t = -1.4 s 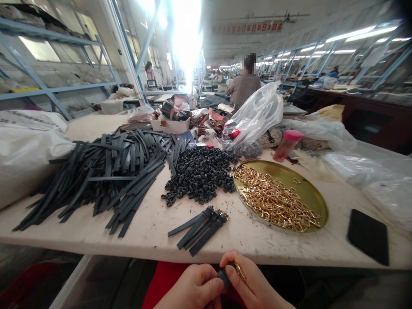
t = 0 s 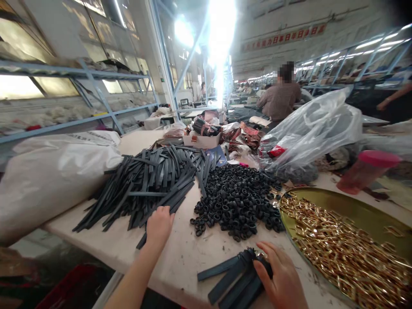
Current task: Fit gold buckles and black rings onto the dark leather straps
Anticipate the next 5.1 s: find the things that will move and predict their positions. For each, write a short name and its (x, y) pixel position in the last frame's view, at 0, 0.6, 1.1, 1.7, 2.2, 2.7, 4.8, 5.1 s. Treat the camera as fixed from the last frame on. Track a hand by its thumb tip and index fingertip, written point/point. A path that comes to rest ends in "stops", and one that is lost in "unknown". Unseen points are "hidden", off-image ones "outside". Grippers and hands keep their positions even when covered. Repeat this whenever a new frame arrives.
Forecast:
dark leather strap with gold buckle: (251, 286) (233, 292) hidden hidden hidden hidden hidden hidden
dark leather strap: (149, 232) (153, 231) outside (257, 290) (261, 293) outside (263, 263) (263, 302)
small black ring: hidden hidden hidden hidden (281, 229) (284, 294) hidden hidden
gold buckle: hidden hidden hidden hidden hidden hidden (274, 255) (276, 299)
left hand: (175, 215)/(173, 212) (169, 213)/(168, 212) outside (262, 284)/(265, 283) (269, 293)/(269, 279) outside (274, 264)/(268, 270) (277, 297)/(270, 300)
right hand: (255, 268)/(255, 249) (234, 278)/(232, 247) outside (287, 243)/(280, 238) (284, 228)/(286, 232) (294, 298)/(282, 279) (284, 267)/(278, 264) outside/(274, 267)

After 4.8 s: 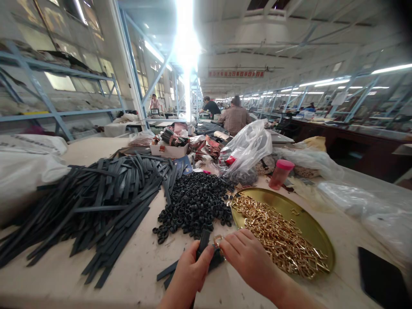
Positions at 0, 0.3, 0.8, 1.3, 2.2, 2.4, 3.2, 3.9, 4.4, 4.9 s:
dark leather strap: (203, 245) (198, 267) (203, 294) (209, 296) (219, 304) (218, 301) (219, 305) (221, 306) hidden hidden
gold buckle: (218, 242) (213, 273) (214, 303) (216, 308) outside outside outside (210, 308) hidden hidden
left hand: (214, 247)/(212, 255) (212, 269)/(211, 276) (211, 301)/outside (210, 300)/outside outside outside outside outside unknown
right hand: (224, 249)/(221, 249) (217, 284)/(213, 248) (212, 307)/(205, 281) (218, 301)/(217, 297) (220, 308)/outside (218, 302)/outside (214, 308)/outside outside (230, 236)/(229, 243) (224, 233)/(223, 237)

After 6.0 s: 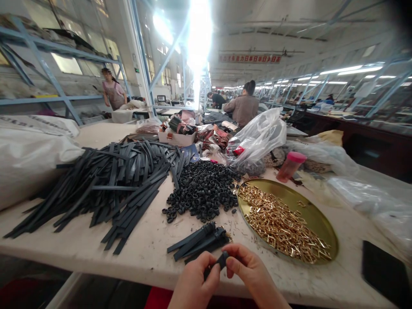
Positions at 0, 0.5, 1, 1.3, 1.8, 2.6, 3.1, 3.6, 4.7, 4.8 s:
dark leather strap: (215, 266) (216, 267) (214, 286) (216, 301) (219, 292) (222, 300) (217, 280) (214, 272) (198, 236) (198, 236)
gold buckle: hidden (215, 265) (222, 283) (226, 290) (237, 283) hidden hidden hidden (224, 232) (224, 232)
left hand: (220, 265)/(220, 277) (214, 269)/(219, 258) (217, 284)/(215, 289) (222, 302)/(218, 304) (229, 306)/(223, 295) (223, 304)/(224, 291) (217, 284)/(220, 268) (214, 285)/(222, 269) unknown
right hand: (227, 259)/(224, 255) (222, 259)/(220, 264) (226, 281)/(218, 283) (229, 299)/(225, 307) (225, 285)/(227, 282) (229, 294)/(226, 294) (225, 277)/(215, 273) (220, 268)/(212, 267) (220, 208)/(218, 209) (216, 210)/(215, 212)

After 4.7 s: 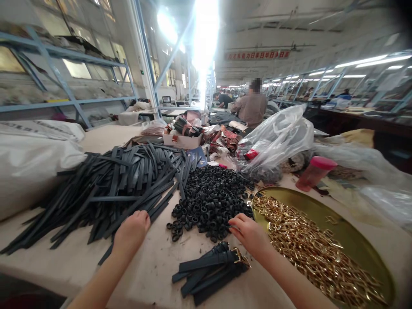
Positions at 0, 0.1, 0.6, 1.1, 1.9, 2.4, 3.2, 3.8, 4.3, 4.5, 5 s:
dark leather strap: hidden (138, 225) (169, 286) outside outside outside (240, 288) outside outside (226, 308) outside
small black ring: hidden hidden (239, 230) (254, 290) (262, 307) outside hidden hidden hidden hidden hidden
gold buckle: hidden hidden hidden hidden hidden hidden (275, 241) (263, 282) outside outside outside
right hand: (234, 227)/(231, 227) (229, 229)/(228, 230) (241, 237)/(235, 230) (258, 285)/(257, 284) (266, 302)/(260, 292) outside (279, 244)/(278, 248) (268, 282)/(274, 289) outside/(241, 306) outside/(242, 299) outside/(253, 295)

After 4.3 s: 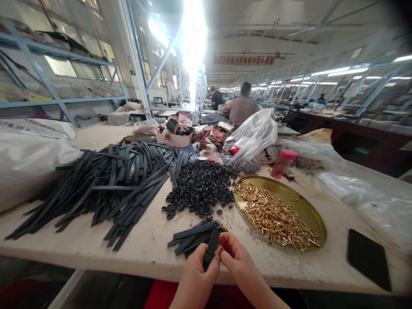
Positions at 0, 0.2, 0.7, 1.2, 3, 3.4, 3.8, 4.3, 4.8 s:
dark leather strap: (210, 250) (206, 247) (213, 255) (220, 257) (224, 273) (224, 256) (210, 231) (211, 237) (210, 250)
gold buckle: (218, 251) (216, 254) (227, 245) (219, 259) (218, 275) (218, 256) hidden hidden hidden
small black ring: hidden hidden hidden hidden (221, 210) (221, 210) (218, 208) (225, 217) (223, 245)
left hand: (219, 252)/(218, 257) (212, 255)/(214, 258) (214, 258)/(215, 270) (220, 264)/(223, 276) (223, 277)/(221, 289) (225, 265)/(219, 266) (211, 232)/(212, 240) (210, 237)/(210, 247) (211, 251)/(209, 263)
right hand: (217, 250)/(216, 244) (225, 258)/(216, 239) (227, 244)/(226, 239) (223, 253)/(221, 256) (223, 274)/(224, 277) (223, 258)/(225, 267) (222, 210)/(217, 210) (228, 219)/(225, 218) (224, 242)/(218, 242)

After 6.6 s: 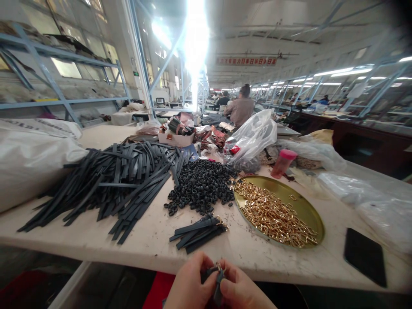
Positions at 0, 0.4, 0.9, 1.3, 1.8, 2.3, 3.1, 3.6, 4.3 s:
dark leather strap: (212, 275) (214, 275) (218, 265) (219, 275) (221, 285) (209, 231) hidden hidden hidden
bunch of buckled dark straps: (199, 233) (199, 233) (199, 233) (199, 233) (199, 233) (205, 229) (89, 248) hidden hidden
gold buckle: (220, 269) (224, 269) (232, 259) (233, 269) (235, 282) hidden hidden hidden hidden
left hand: (215, 272)/(212, 275) (216, 270)/(214, 274) (220, 271)/(224, 265) (217, 286)/(220, 297) (217, 297)/(221, 307) (210, 242)/(209, 229) (63, 272)/(67, 251) unknown
right hand: (224, 285)/(217, 276) (224, 278)/(225, 277) (220, 258)/(219, 264) (225, 266)/(223, 274) (225, 279)/(219, 280) (218, 227)/(214, 223) unknown

